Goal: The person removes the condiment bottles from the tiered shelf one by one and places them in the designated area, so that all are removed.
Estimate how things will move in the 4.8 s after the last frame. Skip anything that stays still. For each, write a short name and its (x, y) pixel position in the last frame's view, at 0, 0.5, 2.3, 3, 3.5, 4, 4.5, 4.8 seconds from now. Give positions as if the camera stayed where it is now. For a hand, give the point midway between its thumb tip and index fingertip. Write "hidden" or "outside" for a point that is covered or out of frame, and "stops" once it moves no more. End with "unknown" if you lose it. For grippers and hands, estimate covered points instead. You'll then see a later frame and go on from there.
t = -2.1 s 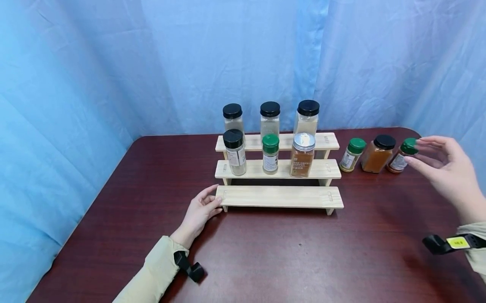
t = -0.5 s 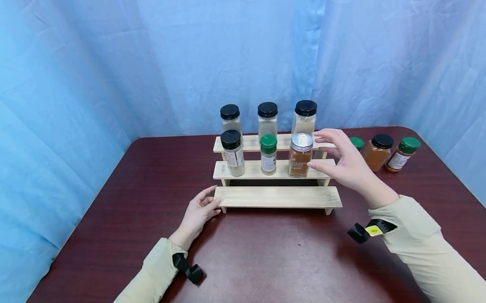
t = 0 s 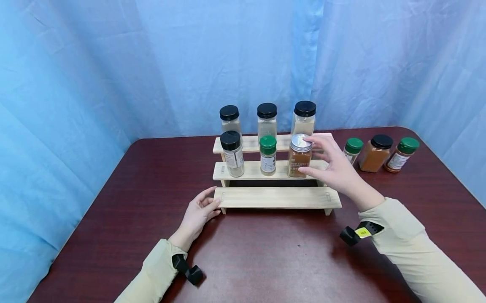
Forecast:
silver-lidded jar of brown spice: (300, 157) (300, 156) (308, 164) (330, 177) (345, 183) (354, 183) (358, 180) (358, 179)
right hand: (304, 153) (304, 152) (314, 161) (337, 173) (352, 179) (362, 178) (366, 175) (366, 173)

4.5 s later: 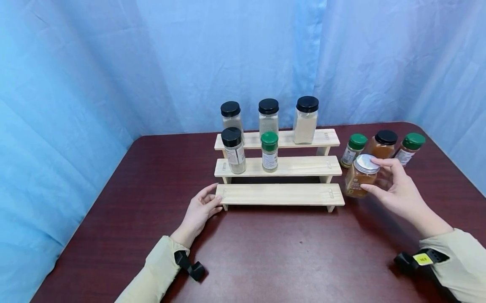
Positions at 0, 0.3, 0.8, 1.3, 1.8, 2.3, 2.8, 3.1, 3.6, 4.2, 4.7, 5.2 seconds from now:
right hand: (369, 172) (370, 170) (371, 167) (370, 166) (371, 166) (371, 164) (371, 163) (370, 164) (381, 156) (363, 162) (337, 154) (298, 148)

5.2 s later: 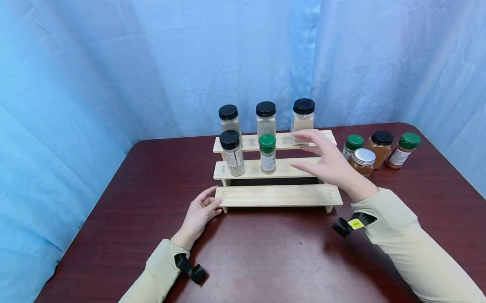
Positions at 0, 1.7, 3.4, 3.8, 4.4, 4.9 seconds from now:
green-capped bottle of beige spice: (267, 154) (268, 154) (287, 170) (298, 176) (320, 181) (347, 185)
right hand: (296, 149) (272, 153) (294, 166) (305, 172) (327, 177) (355, 179)

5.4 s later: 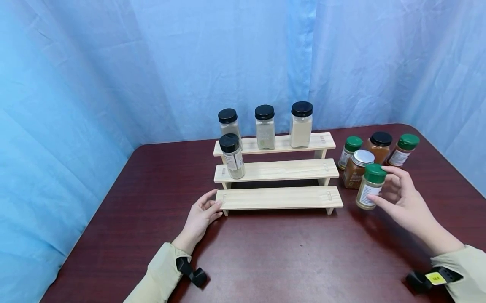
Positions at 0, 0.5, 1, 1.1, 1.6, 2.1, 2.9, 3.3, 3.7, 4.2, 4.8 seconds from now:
green-capped bottle of beige spice: (371, 187) (385, 183) (388, 175) (388, 175) (384, 172) stops
right hand: (378, 182) (392, 176) (396, 168) (396, 167) (393, 166) (394, 165) (393, 164) (403, 155) (374, 152) (331, 153) (299, 149)

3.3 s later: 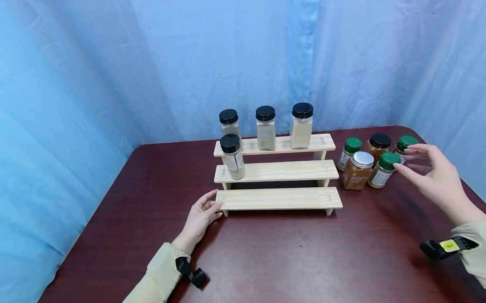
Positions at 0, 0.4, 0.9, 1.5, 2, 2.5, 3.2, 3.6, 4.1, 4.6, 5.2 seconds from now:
round black-capped bottle with white label: (233, 157) (233, 157) (233, 157) (233, 157) (233, 157) (233, 157) (233, 157) (233, 157) (232, 157) (236, 162) (249, 175)
right hand: (402, 156) (373, 154) (331, 154) (299, 150) (268, 149) (249, 151) (238, 156) (237, 155) (236, 154) (240, 159) (255, 173)

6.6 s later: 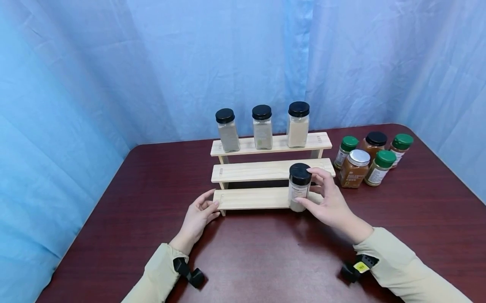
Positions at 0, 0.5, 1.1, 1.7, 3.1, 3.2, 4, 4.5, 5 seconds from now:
round black-capped bottle with white label: (299, 188) (324, 189) (367, 190) (404, 187) (408, 165) stops
right hand: (306, 185) (332, 187) (377, 184) (411, 181) (420, 158) (418, 157) (416, 155) (422, 150) (415, 142)

